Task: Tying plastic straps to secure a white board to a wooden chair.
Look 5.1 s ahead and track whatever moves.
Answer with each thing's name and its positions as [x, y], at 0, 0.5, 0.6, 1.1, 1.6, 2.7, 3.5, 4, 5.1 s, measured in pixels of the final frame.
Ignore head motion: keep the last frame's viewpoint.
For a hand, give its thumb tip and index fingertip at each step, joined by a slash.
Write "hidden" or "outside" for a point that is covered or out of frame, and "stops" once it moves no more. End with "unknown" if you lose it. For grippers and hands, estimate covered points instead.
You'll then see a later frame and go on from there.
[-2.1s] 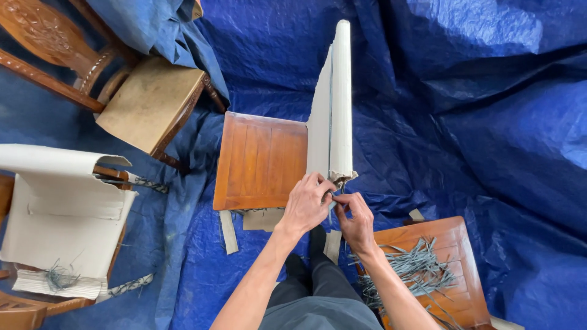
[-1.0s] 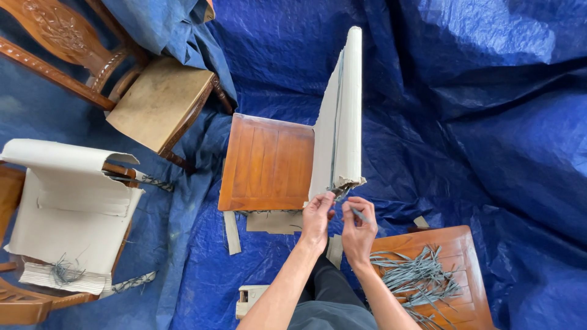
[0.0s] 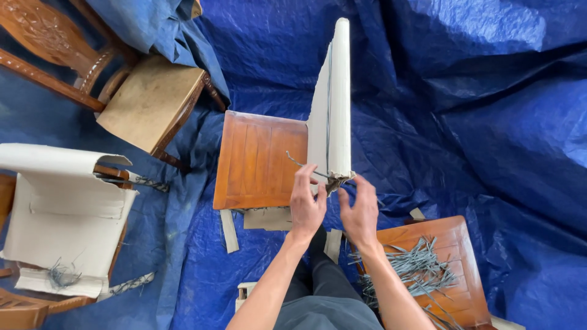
left hand: [321, 182]/[317, 168] [328, 181]/[326, 183] [327, 181]/[325, 183] [330, 186]/[329, 188] [331, 185]/[330, 185] [334, 189]/[330, 187] [334, 192]/[330, 189] [334, 190]/[331, 192] [328, 187]/[324, 185]
right hand: [341, 191]/[348, 182] [342, 184]/[344, 191] [343, 184]/[343, 191] [340, 197]/[333, 196] [335, 196]/[329, 198] [338, 188]/[334, 191] [340, 186]/[334, 193] [341, 186]/[336, 193] [346, 185]/[340, 191]

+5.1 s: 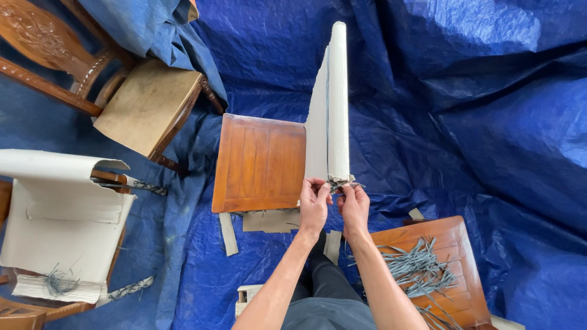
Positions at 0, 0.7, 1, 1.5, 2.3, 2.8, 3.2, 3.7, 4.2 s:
grey plastic strap: [336, 186] [334, 186] [332, 186] [330, 187] [331, 189] [333, 188] [333, 186] [324, 188] [324, 188]
left hand: [328, 185]/[324, 183] [323, 183]/[316, 183] [321, 183]/[313, 183] [318, 184]/[308, 183] [319, 185]/[309, 185] [321, 186]/[312, 185] [321, 184]/[314, 182] [315, 195]/[311, 193] [286, 261]/[291, 255]
right hand: [347, 183]/[340, 189] [347, 183]/[340, 187] [347, 184]/[341, 188] [349, 186]/[342, 189] [351, 188]/[345, 191] [354, 188]/[348, 191] [356, 186]/[351, 189] [360, 192]/[354, 195] [367, 265]/[361, 268]

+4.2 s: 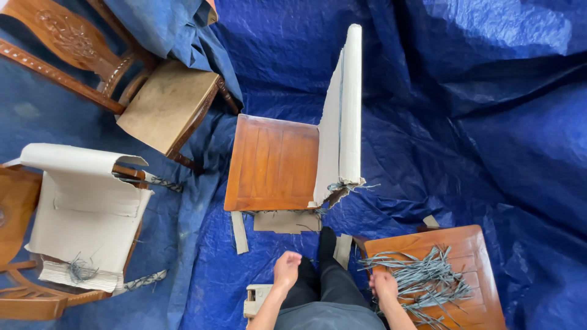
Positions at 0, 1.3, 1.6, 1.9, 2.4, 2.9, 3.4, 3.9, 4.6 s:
grey plastic strap: hidden hidden hidden outside outside outside [326, 261] [351, 277] [370, 220]
left hand: [295, 266]/[300, 259] [271, 288]/[275, 286] [285, 278]/[288, 276] [290, 274]/[292, 273] [290, 272]/[293, 271] [319, 261]/[328, 272] [319, 268]/[323, 279] [330, 282]/[329, 291] [283, 276]/[285, 276]
right hand: [377, 273]/[371, 276] [382, 305]/[380, 305] outside outside outside [381, 295]/[380, 291] [335, 284]/[326, 280] [379, 253]/[370, 252] [409, 154]/[404, 150]

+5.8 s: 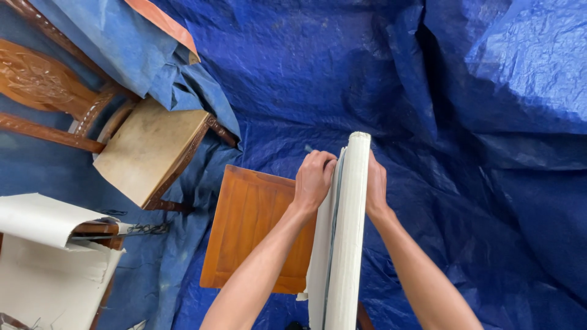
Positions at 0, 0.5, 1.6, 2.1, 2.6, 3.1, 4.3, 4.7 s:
grey plastic strap: [316, 152] [311, 206] [330, 314] [332, 314] [325, 317] [325, 311] [321, 326] outside
left hand: [335, 162]/[335, 163] [310, 208]/[310, 211] [320, 316]/[325, 315] [331, 306]/[333, 308] [331, 310]/[330, 316] [327, 315]/[327, 321] [305, 321]/[305, 321] [311, 320]/[315, 325]
right hand: [355, 156]/[346, 161] [354, 226]/[350, 215] [340, 327]/[336, 322] outside outside [338, 327]/[327, 319] outside/[328, 329] [334, 329]/[326, 324]

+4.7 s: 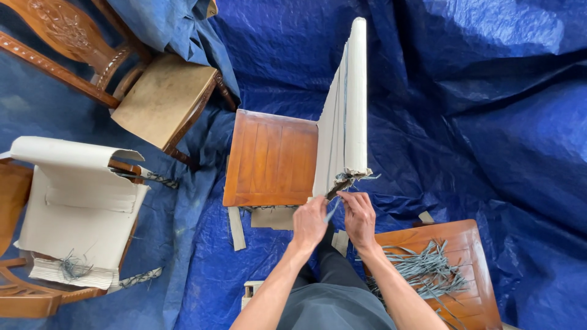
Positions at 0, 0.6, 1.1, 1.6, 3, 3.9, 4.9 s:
grey plastic strap: [333, 205] [332, 197] [336, 194] [339, 190] [338, 192] [333, 190] [330, 190]
left hand: [324, 200]/[327, 208] [337, 207]/[336, 212] [331, 192]/[339, 189] [336, 189]/[332, 192] [308, 181]/[308, 187] [327, 189]/[326, 189] [328, 185]/[325, 183]
right hand: [343, 197]/[337, 192] [341, 200]/[331, 194] [340, 199]/[334, 193] [339, 195]/[338, 192] [357, 200]/[352, 210] [343, 192]/[344, 196] [335, 190]/[331, 193]

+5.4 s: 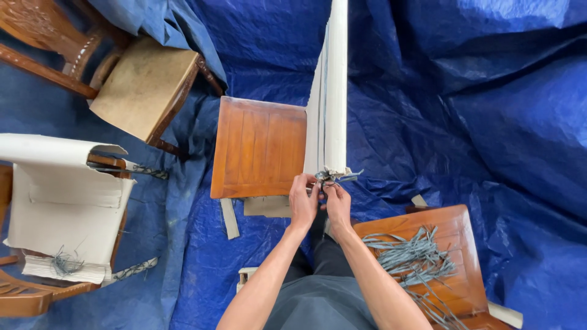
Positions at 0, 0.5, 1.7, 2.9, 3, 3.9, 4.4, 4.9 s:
left hand: [319, 186]/[317, 183] [322, 190]/[321, 190] [310, 182]/[305, 177] [308, 182]/[301, 178] [307, 182]/[301, 178] [288, 238]/[288, 235] [275, 258]/[277, 258] [272, 250]/[273, 248]
right hand: [327, 184]/[322, 185] [331, 185]/[324, 191] [336, 187]/[327, 192] [342, 191]/[336, 196] [343, 192]/[339, 199] [361, 226]/[355, 228] [381, 249]/[375, 245] [418, 305]/[419, 302]

